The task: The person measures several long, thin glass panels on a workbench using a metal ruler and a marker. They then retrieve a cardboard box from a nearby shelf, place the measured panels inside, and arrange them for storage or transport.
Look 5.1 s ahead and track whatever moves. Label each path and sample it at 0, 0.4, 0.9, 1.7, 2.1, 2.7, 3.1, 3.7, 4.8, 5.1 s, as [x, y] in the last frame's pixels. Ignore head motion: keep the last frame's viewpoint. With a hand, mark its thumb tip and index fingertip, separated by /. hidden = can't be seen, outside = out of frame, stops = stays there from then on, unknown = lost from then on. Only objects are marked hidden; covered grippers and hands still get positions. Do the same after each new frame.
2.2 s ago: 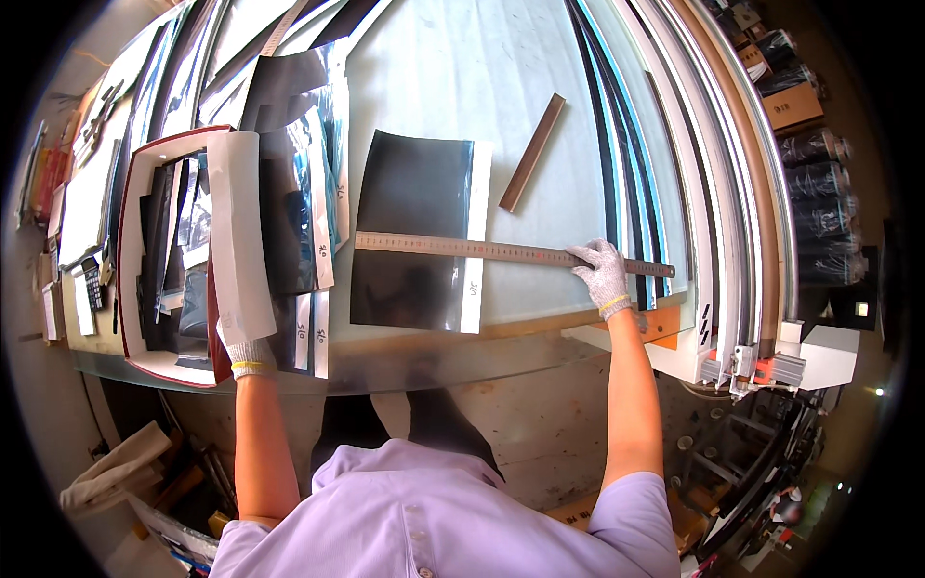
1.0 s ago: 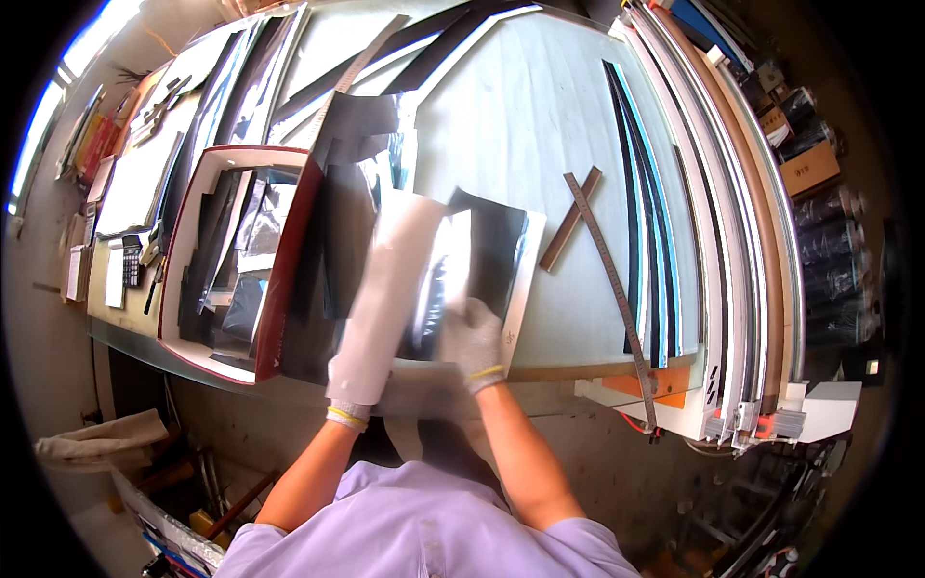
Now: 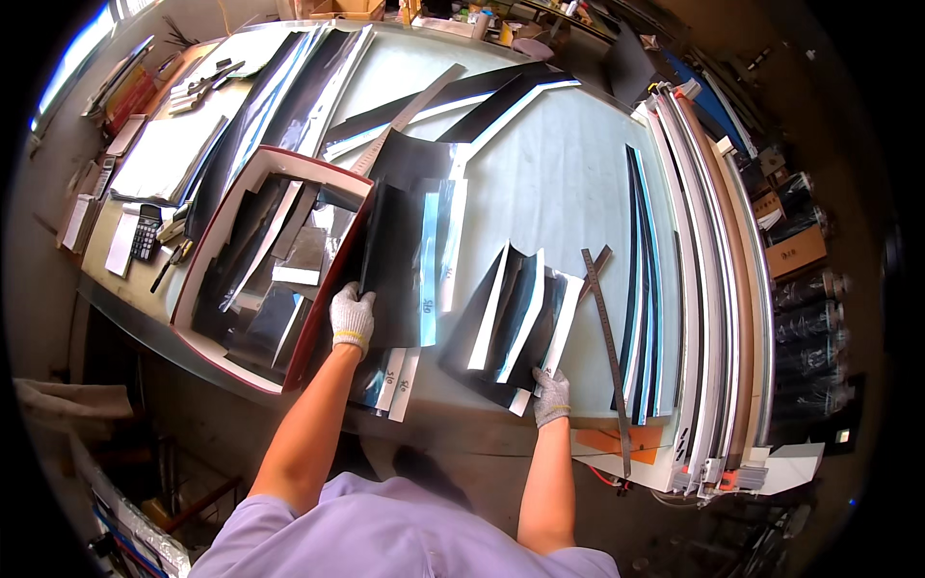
long steel ruler: [613, 354] [613, 354] [613, 354] [613, 354] [613, 354] [613, 354] [609, 353] [603, 338] [548, 353] [614, 343]
bunch of short film pieces with curled white backing: [523, 321] [498, 309] [512, 319] [515, 335] [490, 324] [519, 333] [551, 357] stops
short dark film sheet with blue edge: [400, 267] [522, 316] [543, 332] [544, 346] [517, 332] [546, 343] [543, 356] stops
long dark film sheet with white labelled edge: [379, 358] [379, 358] [379, 358] [403, 287] [440, 286] [445, 301] [386, 275] [479, 341] [439, 331] [406, 289]
left hand: [375, 294]/[367, 286] [477, 342]/[465, 311] [436, 301]/[407, 266] [418, 350]/[405, 321] [411, 351]/[406, 339] [404, 353]/[402, 349] [354, 336]/[355, 327] [418, 351]/[422, 339] [388, 339]/[394, 317] [362, 322]/[363, 301]
right hand: [535, 369]/[537, 365] [547, 359]/[542, 357] [525, 370]/[533, 357] [521, 378]/[536, 357] [487, 375]/[495, 351] [515, 378]/[527, 356] [607, 405]/[629, 405] [596, 483]/[612, 462] [597, 462]/[609, 440] [597, 431]/[620, 417]

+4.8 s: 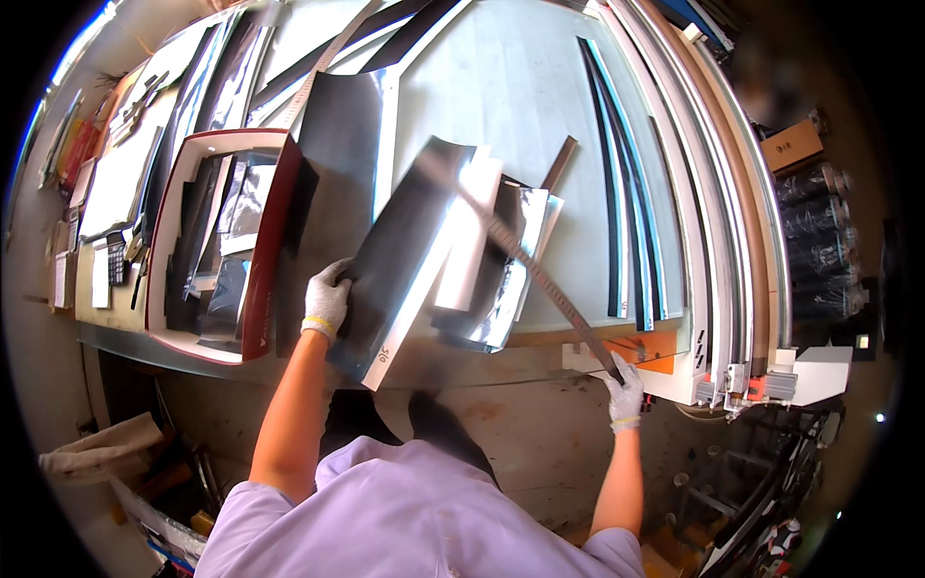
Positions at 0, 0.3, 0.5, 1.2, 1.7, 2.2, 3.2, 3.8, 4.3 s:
long steel ruler: [528, 263] [599, 240] [607, 244] stops
bunch of short film pieces with curled white backing: [491, 253] [491, 253] [491, 253] [455, 246] [491, 227] [413, 255] [380, 217] [160, 185] [132, 171]
long dark film sheet with white labelled edge: [405, 263] [362, 229] [333, 229] [350, 237] [358, 236] [345, 241] [360, 215] [177, 179] [125, 167]
large dark film sheet with white edge: [340, 188] [340, 188] [340, 188] [259, 212] [276, 210] [302, 183] [321, 133] [161, 106] [102, 114]
left hand: [346, 283]/[349, 259] [318, 272]/[314, 252] [295, 272]/[288, 252] [323, 325]/[309, 311] [324, 325]/[315, 306] [330, 318]/[324, 303] [343, 339]/[347, 320] [171, 284]/[183, 260] [133, 239]/[142, 231]
right hand: [606, 378]/[615, 352] [600, 343]/[622, 324] [525, 299]/[557, 289] [489, 290]/[513, 284] [512, 273]/[515, 253] [458, 296]/[502, 273] [414, 269]/[435, 229] [230, 188]/[258, 167] [290, 282]/[326, 265]

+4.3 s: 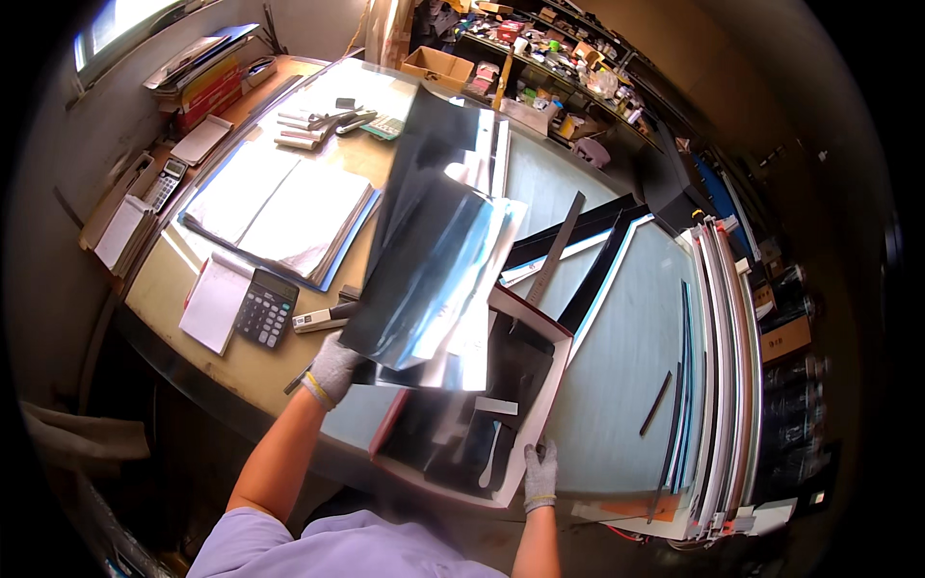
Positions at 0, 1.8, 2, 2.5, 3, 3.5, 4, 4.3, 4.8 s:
long steel ruler: [672, 441] [672, 441] [672, 441] [672, 441] [663, 444] [657, 477] [605, 479] stops
bunch of short film pieces with curled white backing: [431, 275] [333, 227] stops
large dark film sheet with white edge: [434, 166] [337, 146] [337, 146] [337, 146] hidden hidden hidden hidden hidden
narrow dark film strip with white edge: hidden [589, 400] [588, 415] [558, 413] stops
small dark film rectangle: hidden [478, 341] [478, 341] [483, 338] [616, 441] [589, 449] stops
left hand: [374, 340]/[380, 333] [433, 427]/[431, 413] [452, 395]/[441, 369] [458, 356]/[457, 347] [575, 463]/[587, 449] [558, 489]/[572, 466] [561, 486]/[575, 463] unknown
right hand: [528, 446]/[546, 437] [577, 442]/[575, 441] [577, 448]/[576, 448] [586, 487]/[594, 484] [637, 509]/[651, 513] [638, 530]/[652, 516] [621, 502]/[626, 487] stops

